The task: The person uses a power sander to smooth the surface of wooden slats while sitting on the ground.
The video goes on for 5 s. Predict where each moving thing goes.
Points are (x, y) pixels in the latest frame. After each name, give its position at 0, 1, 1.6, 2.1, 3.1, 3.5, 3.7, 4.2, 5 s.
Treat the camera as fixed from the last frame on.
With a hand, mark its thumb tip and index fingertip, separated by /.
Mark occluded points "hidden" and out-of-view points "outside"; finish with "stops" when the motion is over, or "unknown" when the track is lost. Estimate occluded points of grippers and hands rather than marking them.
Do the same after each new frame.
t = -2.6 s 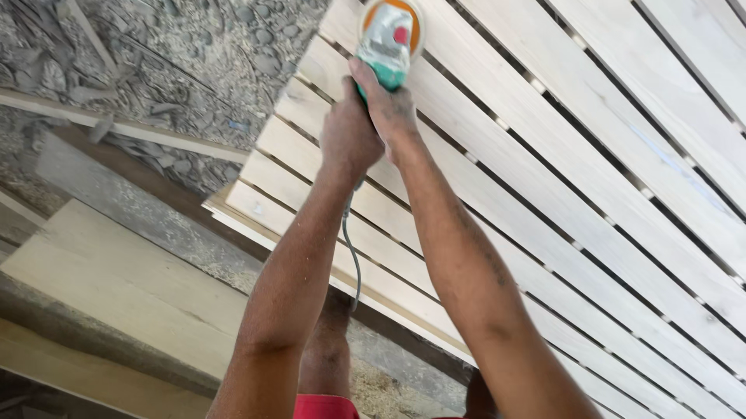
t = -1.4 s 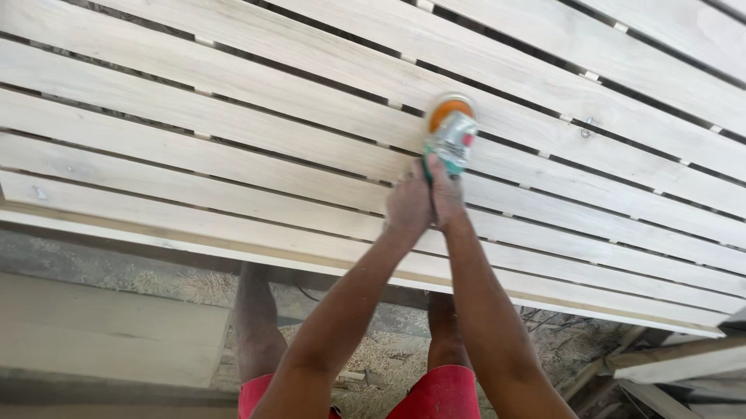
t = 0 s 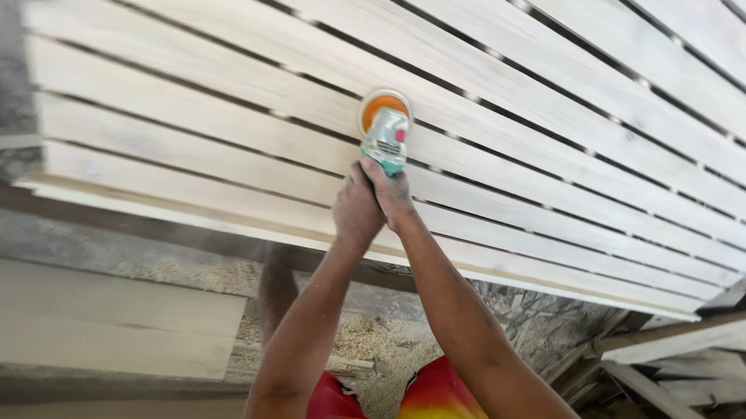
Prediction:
green power sander with orange disc: (385, 147) (389, 169) (110, 72) (331, 172) (262, 184) (118, 174) (165, 172) (455, 208) (576, 219)
left hand: (387, 188)/(362, 166) (381, 202)/(365, 189) (157, 121)/(121, 116) (341, 207)/(320, 196) (264, 222)/(245, 214) (152, 208)/(110, 200) (197, 209)/(159, 195) (449, 243)/(435, 211) (563, 239)/(560, 216)
right hand: (369, 159)/(367, 156) (376, 178)/(378, 173) (94, 96)/(139, 103) (314, 187)/(321, 184) (241, 199)/(268, 198) (84, 202)/(132, 195) (120, 196)/(165, 196) (445, 212)/(432, 216) (574, 216)/(547, 211)

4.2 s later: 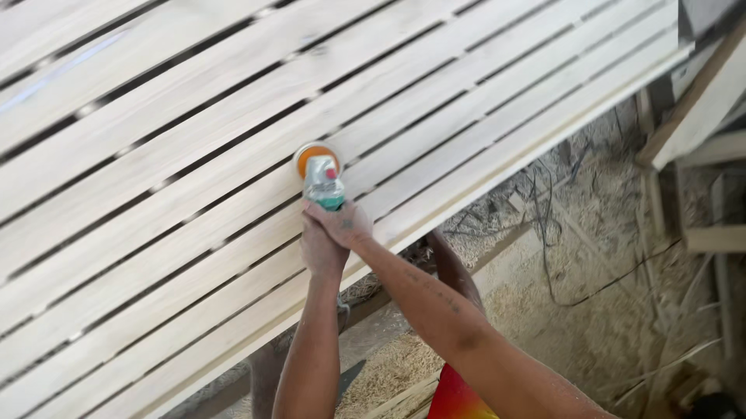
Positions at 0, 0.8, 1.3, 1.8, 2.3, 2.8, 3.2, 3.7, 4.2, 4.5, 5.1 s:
green power sander with orange disc: (325, 192) (454, 90) (312, 148) (455, 97) (422, 92) (213, 67) outside outside outside outside (266, 46)
left hand: (349, 219)/(315, 208) (458, 116)/(438, 103) (318, 181)/(305, 179) (451, 118)/(438, 110) (448, 109)/(421, 95) (251, 81)/(218, 83) outside outside outside outside (299, 63)/(262, 54)
right hand: (306, 207)/(325, 211) (442, 92)/(432, 108) (304, 147)/(318, 160) (462, 129)/(446, 129) (426, 173)/(422, 169) (523, 77)/(567, 67) (529, 36)/(590, 52) (504, 58)/(559, 60) (509, 56)/(568, 62) (525, 67)/(584, 76) (488, 63)/(541, 43)

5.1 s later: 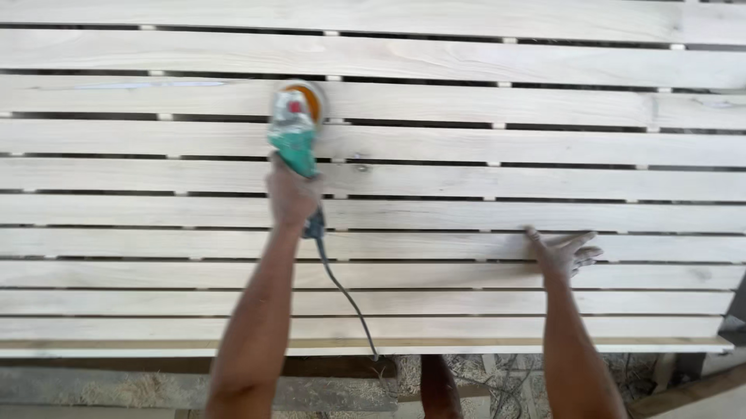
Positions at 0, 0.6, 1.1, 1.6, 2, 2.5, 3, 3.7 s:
green power sander with orange disc: (295, 147) (289, 7) outside outside outside (367, 63) (223, 342) outside
left hand: (318, 172)/(289, 151) (316, 48)/(287, 26) (474, 28)/outside outside (671, 29)/outside (379, 100)/(346, 72) (248, 357)/(225, 355) outside
right hand: (528, 229)/(596, 236) (533, 226)/(602, 243) (572, 201)/(623, 218) (546, 199)/(625, 228) (547, 211)/(627, 232) (598, 217)/(639, 222) (290, 390)/(307, 363) outside

